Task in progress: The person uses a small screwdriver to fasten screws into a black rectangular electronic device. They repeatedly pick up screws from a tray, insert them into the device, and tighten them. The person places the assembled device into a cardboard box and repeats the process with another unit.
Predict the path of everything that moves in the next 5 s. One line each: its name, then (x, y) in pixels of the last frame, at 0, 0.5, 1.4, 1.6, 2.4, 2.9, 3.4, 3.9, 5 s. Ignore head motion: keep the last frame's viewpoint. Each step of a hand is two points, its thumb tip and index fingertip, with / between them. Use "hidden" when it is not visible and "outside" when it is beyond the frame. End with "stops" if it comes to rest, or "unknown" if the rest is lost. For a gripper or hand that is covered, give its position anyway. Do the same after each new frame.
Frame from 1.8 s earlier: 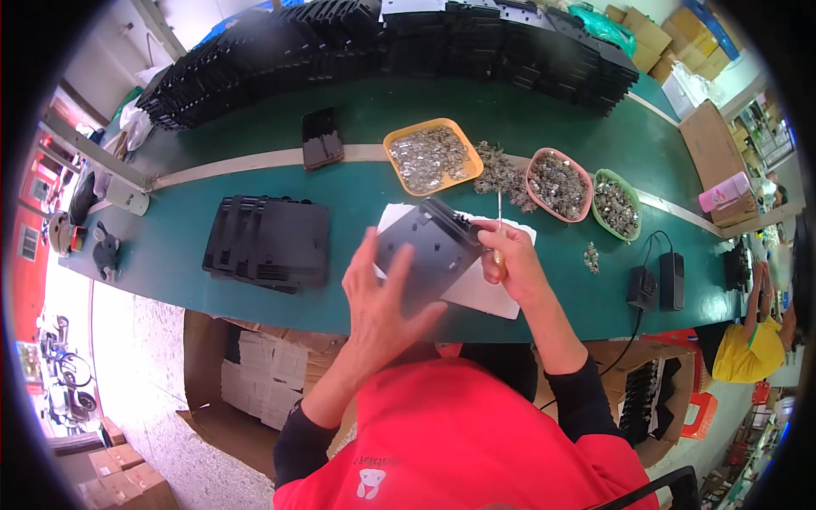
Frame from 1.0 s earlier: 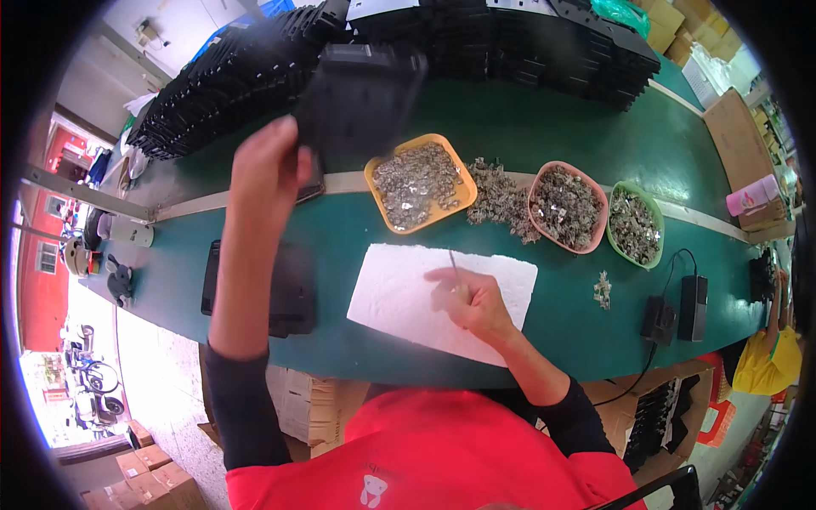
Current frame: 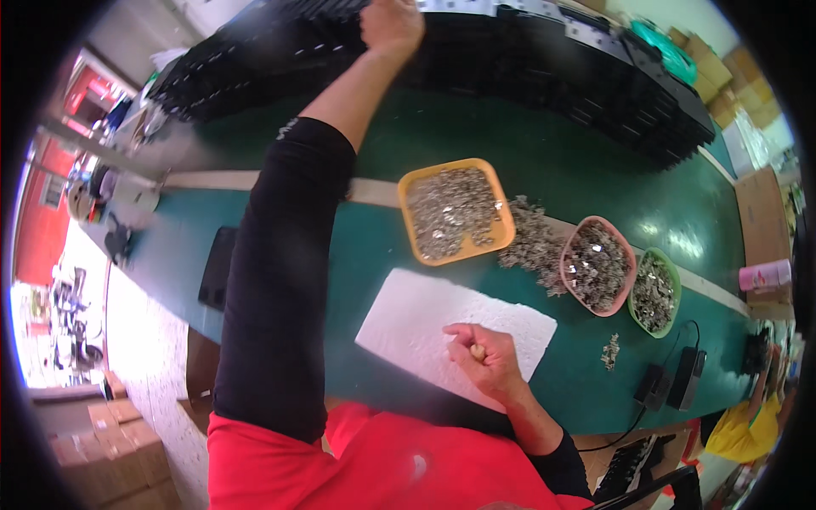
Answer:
black plastic panel: (297, 281) (297, 281) (301, 268) (285, 270) (465, 345) (463, 361) (452, 315) stops
small wooden-handled screwdriver: (477, 351) (492, 311) (652, 359) (636, 356) (634, 339) (561, 340) (522, 362) (506, 337) hidden
small metal clip: hidden hidden hidden hidden (622, 326) (528, 336) (486, 360) (471, 353) hidden
left hand: outside (260, 209)/(255, 207) (289, 274)/(259, 246) (261, 256)/(247, 232) (504, 322)/(513, 309) (491, 347)/(494, 310) (479, 363)/(482, 356) (462, 355)/(461, 345) (487, 372)/(487, 365)
right hand: (452, 347)/(448, 331) (476, 319)/(460, 314) (643, 353)/(645, 349) (627, 355)/(628, 351) (623, 334)/(623, 330) (535, 344)/(536, 335) (492, 366)/(494, 360) (479, 345)/(480, 346) (512, 342)/(511, 343)

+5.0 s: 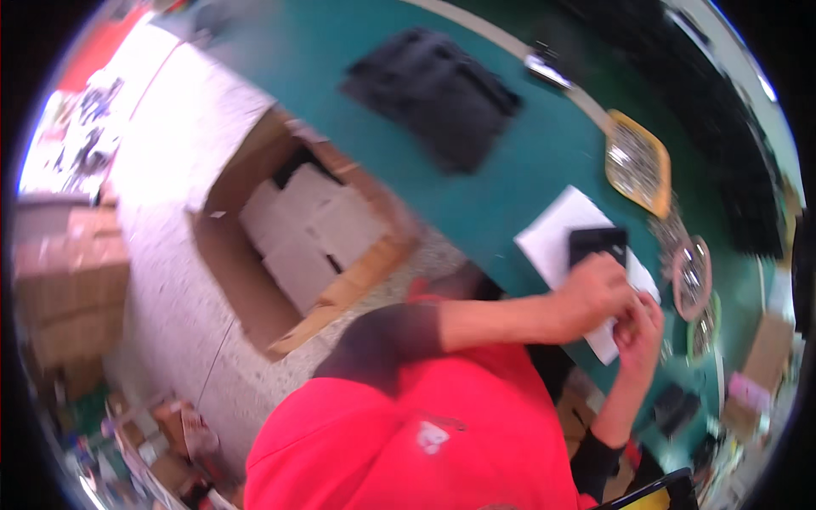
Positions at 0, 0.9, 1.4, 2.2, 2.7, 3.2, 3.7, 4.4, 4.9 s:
black plastic panel: (597, 246) (603, 290) (605, 290) (606, 288) (589, 293) (592, 294) (588, 289) (568, 283) (556, 289)
small wooden-handled screwdriver: hidden (643, 255) (635, 249) (640, 249) (636, 256) (619, 265) (613, 262) (615, 262) (575, 256)
left hand: (619, 310)/(625, 303) (589, 305)/(603, 260) (588, 306)/(603, 260) (588, 306)/(603, 262) (585, 284)/(604, 245) (594, 288)/(615, 240) (592, 287)/(613, 239) (588, 248)/(591, 218) (561, 258)/(556, 231)
right hand: (633, 296)/(629, 297) (632, 254)/(632, 256) (629, 247)/(632, 247) (619, 247)/(622, 246) (623, 257)/(623, 254) (617, 294)/(621, 273) (599, 297)/(619, 274) (612, 291)/(616, 269) (582, 294)/(585, 259)

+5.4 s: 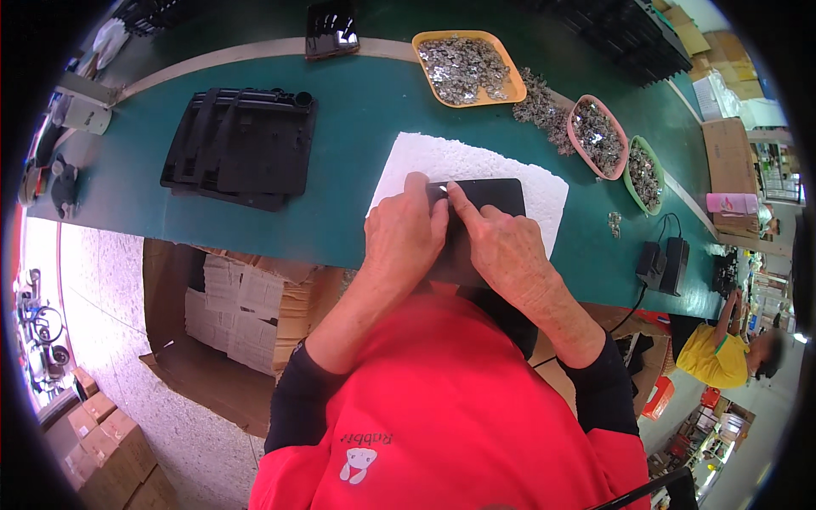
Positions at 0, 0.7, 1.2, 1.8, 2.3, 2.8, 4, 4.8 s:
small wooden-handled screwdriver: (445, 190) (443, 198) (445, 189) (445, 190) (444, 191) (442, 185) hidden (547, 134)
left hand: (437, 203)/(421, 185) (442, 203)/(421, 186) (439, 201)/(420, 184) (439, 204)/(422, 187) (443, 204)/(422, 191) (438, 197)/(417, 183) (444, 205)/(419, 190) (464, 181)/(491, 162)
right hand: (477, 233)/(457, 186) (474, 233)/(452, 188) (478, 228)/(459, 184) (483, 225)/(456, 184) (475, 225)/(457, 188) (479, 218)/(457, 182) (446, 226)/(445, 214) (539, 144)/(537, 143)

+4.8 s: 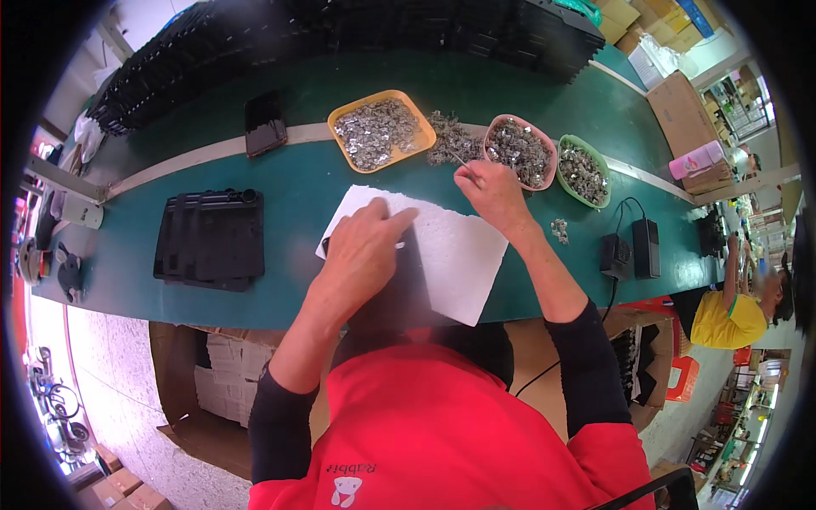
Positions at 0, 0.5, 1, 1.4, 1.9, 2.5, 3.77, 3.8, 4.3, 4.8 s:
black plastic panel: (398, 278) (416, 272) (416, 272) (416, 276) (416, 276) (406, 271) (394, 271) stops
small wooden-handled screwdriver: (467, 168) (437, 165) (465, 166) (468, 174) (460, 207) (446, 214) (419, 213) stops
small metal clip: hidden hidden hidden (438, 181) (432, 212) hidden hidden hidden hidden hidden
left hand: (389, 236)/(411, 212) (417, 226)/(425, 212) (410, 211)/(413, 202) (416, 211)/(415, 199) (426, 220)/(425, 208) (379, 229)/(378, 219) (386, 227)/(390, 216) (386, 227)/(390, 216) (388, 223)/(391, 217) (386, 230)/(395, 222)
right hand: (460, 180)/(461, 179) (441, 169)/(446, 166) (452, 169)/(454, 164) (441, 175)/(442, 175) (440, 207)/(434, 213) (427, 214)/(424, 208) (422, 221)/(427, 221) stops

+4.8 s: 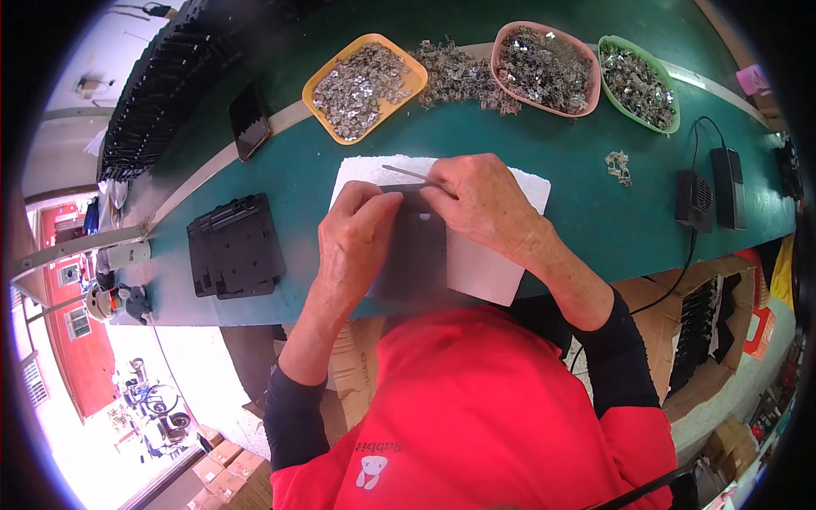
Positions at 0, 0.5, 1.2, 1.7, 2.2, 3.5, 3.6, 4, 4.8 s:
black plastic panel: (413, 245) (412, 246) (413, 250) (424, 255) (430, 248) (439, 244) (438, 244) (442, 246) (416, 245)
small wooden-handled screwdriver: (428, 180) (434, 181) (436, 184) (432, 184) (420, 192) (422, 191) (421, 191) (420, 194) (425, 184)
left hand: (389, 204)/(395, 195) (391, 207)/(391, 193) (388, 212)/(393, 197) (401, 233)/(407, 203) (403, 233)/(404, 201) (405, 223)/(395, 206) (404, 222)/(395, 205) (409, 226)/(407, 208) (368, 159)/(365, 146)
right hand: (431, 191)/(439, 187) (432, 191)/(440, 186) (434, 193)/(441, 189) (440, 193)/(446, 183) (463, 203)/(431, 187) (457, 205)/(432, 187) (458, 205)/(432, 188) (460, 215)/(437, 191) (438, 194)/(439, 186)

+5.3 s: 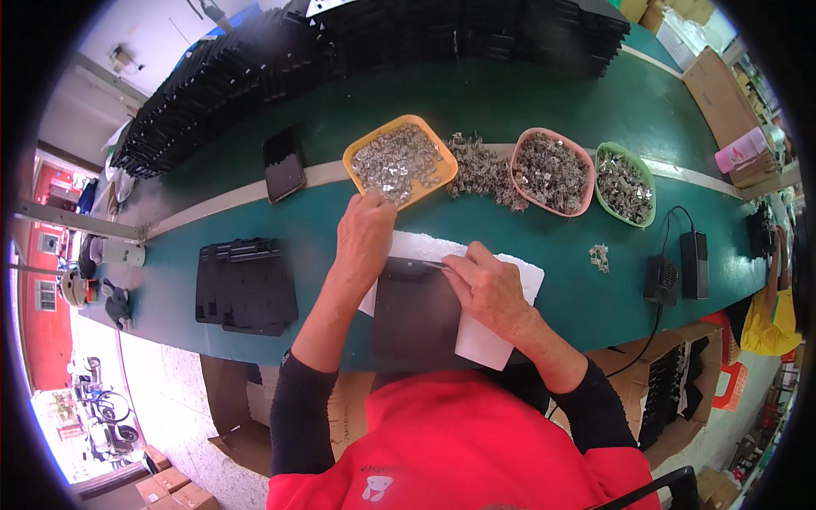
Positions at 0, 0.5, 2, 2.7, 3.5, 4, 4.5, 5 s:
small wooden-handled screwdriver: (440, 265) (450, 252) (452, 267) (455, 267) (417, 275) (416, 271) stops
left hand: (389, 215)/(392, 209) (365, 213)/(367, 206) (386, 271)/(379, 276) (390, 277)/(387, 267) (398, 287)/(394, 268) (399, 292)/(397, 267) (405, 290)/(387, 264) (405, 283)/(390, 258)
right hand: (448, 274)/(450, 266) (452, 267)/(455, 262) (449, 278)/(458, 274) (450, 277)/(459, 276) (441, 286)/(430, 281) (428, 281)/(431, 280) (442, 281)/(437, 277) (437, 286)/(436, 280)

